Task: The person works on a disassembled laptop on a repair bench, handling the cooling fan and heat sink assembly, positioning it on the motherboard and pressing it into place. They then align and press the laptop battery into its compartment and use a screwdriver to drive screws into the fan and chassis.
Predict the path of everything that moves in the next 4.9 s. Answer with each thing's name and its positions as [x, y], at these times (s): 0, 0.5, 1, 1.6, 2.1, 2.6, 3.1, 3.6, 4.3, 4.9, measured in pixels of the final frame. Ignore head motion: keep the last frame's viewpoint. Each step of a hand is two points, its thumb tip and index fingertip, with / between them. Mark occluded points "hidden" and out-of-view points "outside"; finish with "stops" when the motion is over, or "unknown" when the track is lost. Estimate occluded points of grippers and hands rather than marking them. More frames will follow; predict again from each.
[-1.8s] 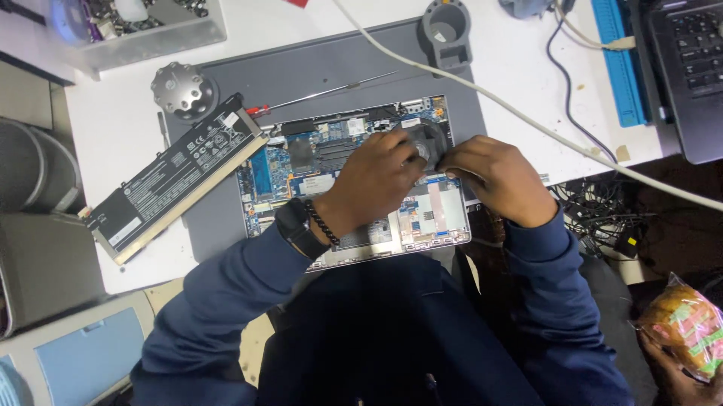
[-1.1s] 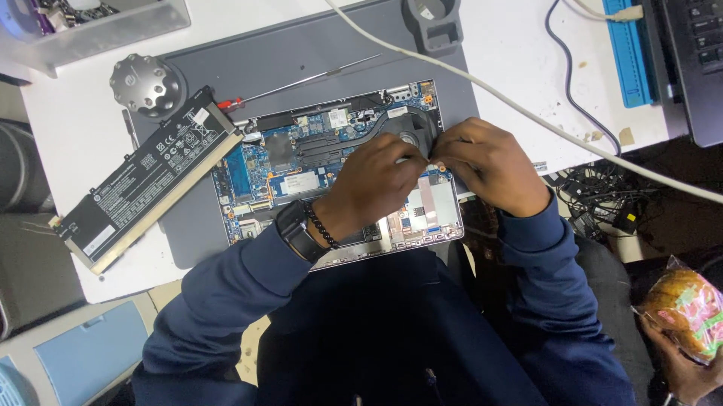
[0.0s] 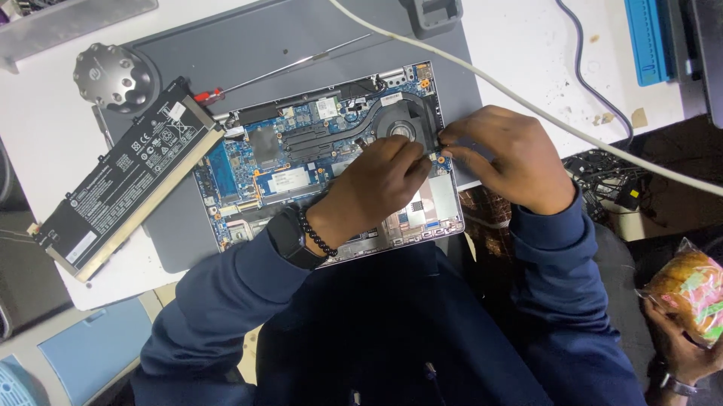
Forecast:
black laptop cooling fan: [403, 127] [401, 128] [402, 126] [402, 124] [401, 124] [401, 124] [400, 120] [400, 121] [393, 136] [390, 135]
left hand: [415, 164]/[422, 165] [419, 169]/[426, 161] [411, 153]/[398, 178] [432, 166]/[414, 164] [429, 164]/[424, 161] [409, 146]/[415, 139] [405, 142]/[410, 137] [403, 141]/[406, 140] [320, 186]/[326, 160] [355, 169]/[357, 155]
right hand: [445, 150]/[446, 135] [444, 152]/[444, 137] [448, 181]/[448, 163] [438, 163]/[442, 158] [438, 163]/[443, 160] [445, 160]/[438, 159] [447, 150]/[428, 158] [443, 142]/[419, 158] [408, 161]/[392, 144] [383, 157]/[388, 135]

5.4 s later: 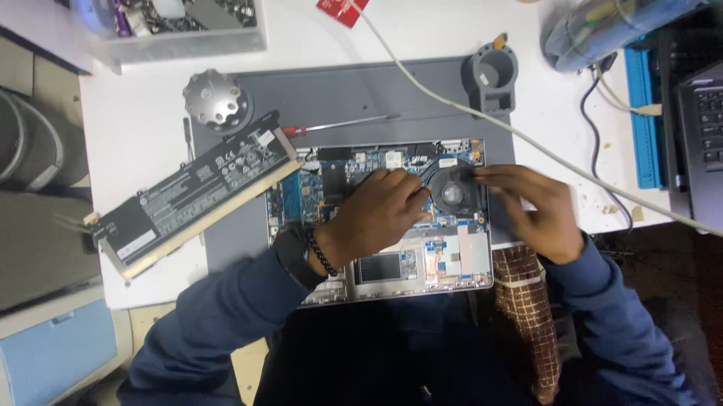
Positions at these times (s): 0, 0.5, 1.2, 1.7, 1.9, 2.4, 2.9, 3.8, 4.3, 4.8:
long red-handled screwdriver: [359, 121] [359, 121] [346, 123] [408, 122] [512, 186] [654, 153] [554, 162] [548, 158] [559, 146] [563, 137]
left hand: [429, 215]/[423, 194] [441, 212]/[445, 188] [450, 210]/[446, 195] [445, 210]/[446, 195] [446, 213]/[447, 192] [441, 199]/[445, 192] [453, 208]/[447, 181] [451, 202]/[444, 182] [528, 154]/[547, 133] [510, 149]/[542, 133]
right hand: [493, 192]/[479, 185] [511, 195]/[506, 188] [383, 128]/[373, 120] [487, 136]/[471, 121] [531, 190]/[528, 192] [588, 202]/[614, 185] [505, 163]/[525, 158] [491, 155]/[490, 158] [479, 155]/[495, 165] [635, 136]/[617, 122]

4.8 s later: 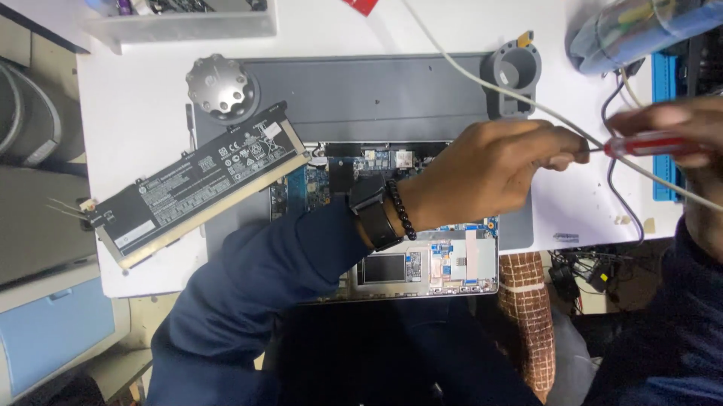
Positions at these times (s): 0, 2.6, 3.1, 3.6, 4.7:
long red-handled screwdriver: [593, 150] [619, 271] [554, 200] [550, 196] [533, 191]
left hand: [537, 161]/[576, 147] [474, 293]/[457, 224] [472, 284]/[457, 217] [469, 283]/[459, 219] [491, 193]/[511, 192]
right hand: [668, 152]/[649, 136] [651, 277]/[659, 279] [627, 218]/[625, 197] [617, 206]/[648, 179] [562, 222]/[618, 172]

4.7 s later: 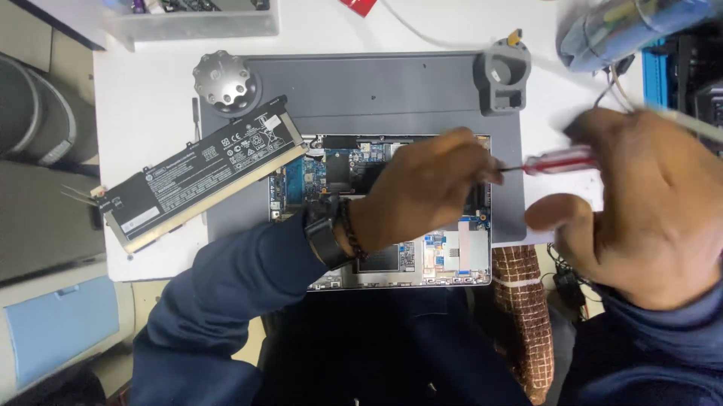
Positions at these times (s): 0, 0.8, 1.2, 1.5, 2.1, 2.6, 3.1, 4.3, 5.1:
long red-handled screwdriver: [514, 168] [531, 180] [525, 177] [515, 173] [579, 256] [609, 294] [608, 293] [603, 287] [619, 285]
left hand: [477, 176]/[495, 172] [525, 184]/[526, 197] [522, 189]/[538, 165] [496, 174]/[513, 191] [419, 216]/[415, 222] [445, 245]/[440, 224] [443, 237]/[465, 203] [436, 214]/[457, 182] [439, 196]/[477, 186]
right hand: [539, 193]/[592, 145] [593, 190]/[543, 150] [544, 168]/[602, 186] [529, 136]/[591, 183] unknown

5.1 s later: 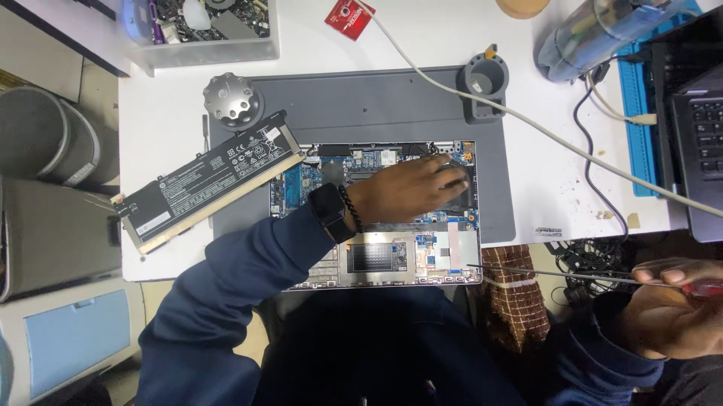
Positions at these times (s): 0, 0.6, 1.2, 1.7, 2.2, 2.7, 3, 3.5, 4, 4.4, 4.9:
long red-handled screwdriver: [610, 279] [582, 281] [521, 288] [521, 286] [518, 280] [520, 278] [520, 277] [521, 281] [535, 288] [518, 296] [509, 304]
left hand: [432, 197]/[466, 186] [411, 221]/[417, 202] [310, 240]/[313, 224] [307, 237]/[313, 222] [305, 241]/[311, 223] [304, 238]/[308, 223] [303, 238]/[308, 223] [305, 240]/[310, 224] [307, 237]/[311, 225] stops
right hand: outside/[678, 290] [613, 196]/[597, 180] [470, 216]/[460, 191] [474, 212]/[464, 190] [473, 209]/[469, 191] [474, 208]/[470, 190] [475, 208]/[470, 190] [474, 207]/[469, 188] [476, 218]/[473, 187] [456, 235]/[446, 211] [446, 238]/[438, 229]

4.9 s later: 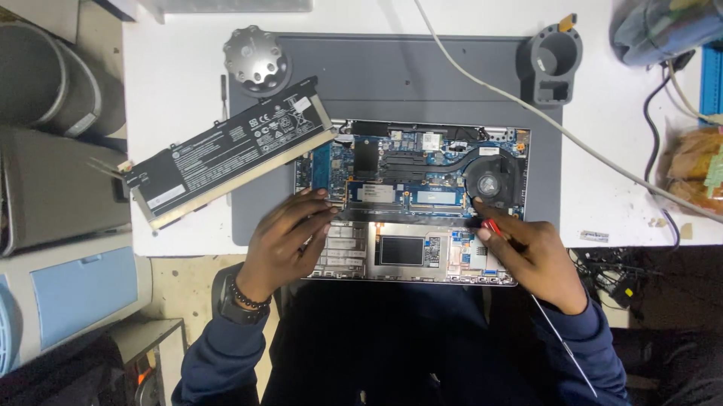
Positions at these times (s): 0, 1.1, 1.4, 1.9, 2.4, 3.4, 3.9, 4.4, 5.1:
black laptop battery: [229, 152] [229, 152] [229, 152] [258, 144] [246, 285] [432, 268] [408, 266] [408, 262] [393, 245]
long red-handled screwdriver: [538, 307] [539, 262] [545, 278] [501, 211] [354, 62] [399, 75] stops
left hand: [326, 225]/[335, 218] [359, 211]/[347, 224] [347, 225]/[322, 210] [247, 200]/[202, 131] [232, 340]/[163, 283] [418, 306]/[424, 242] [334, 296]/[296, 259] [328, 286]/[293, 252] [312, 275]/[284, 246]
right hand: [483, 236]/[473, 223] [543, 188]/[524, 168] [539, 191]/[521, 168] [414, 196]/[400, 153] [345, 78]/[319, 45] [483, 315]/[487, 247] [479, 306]/[496, 266] [480, 292]/[505, 255] [471, 293]/[472, 238]

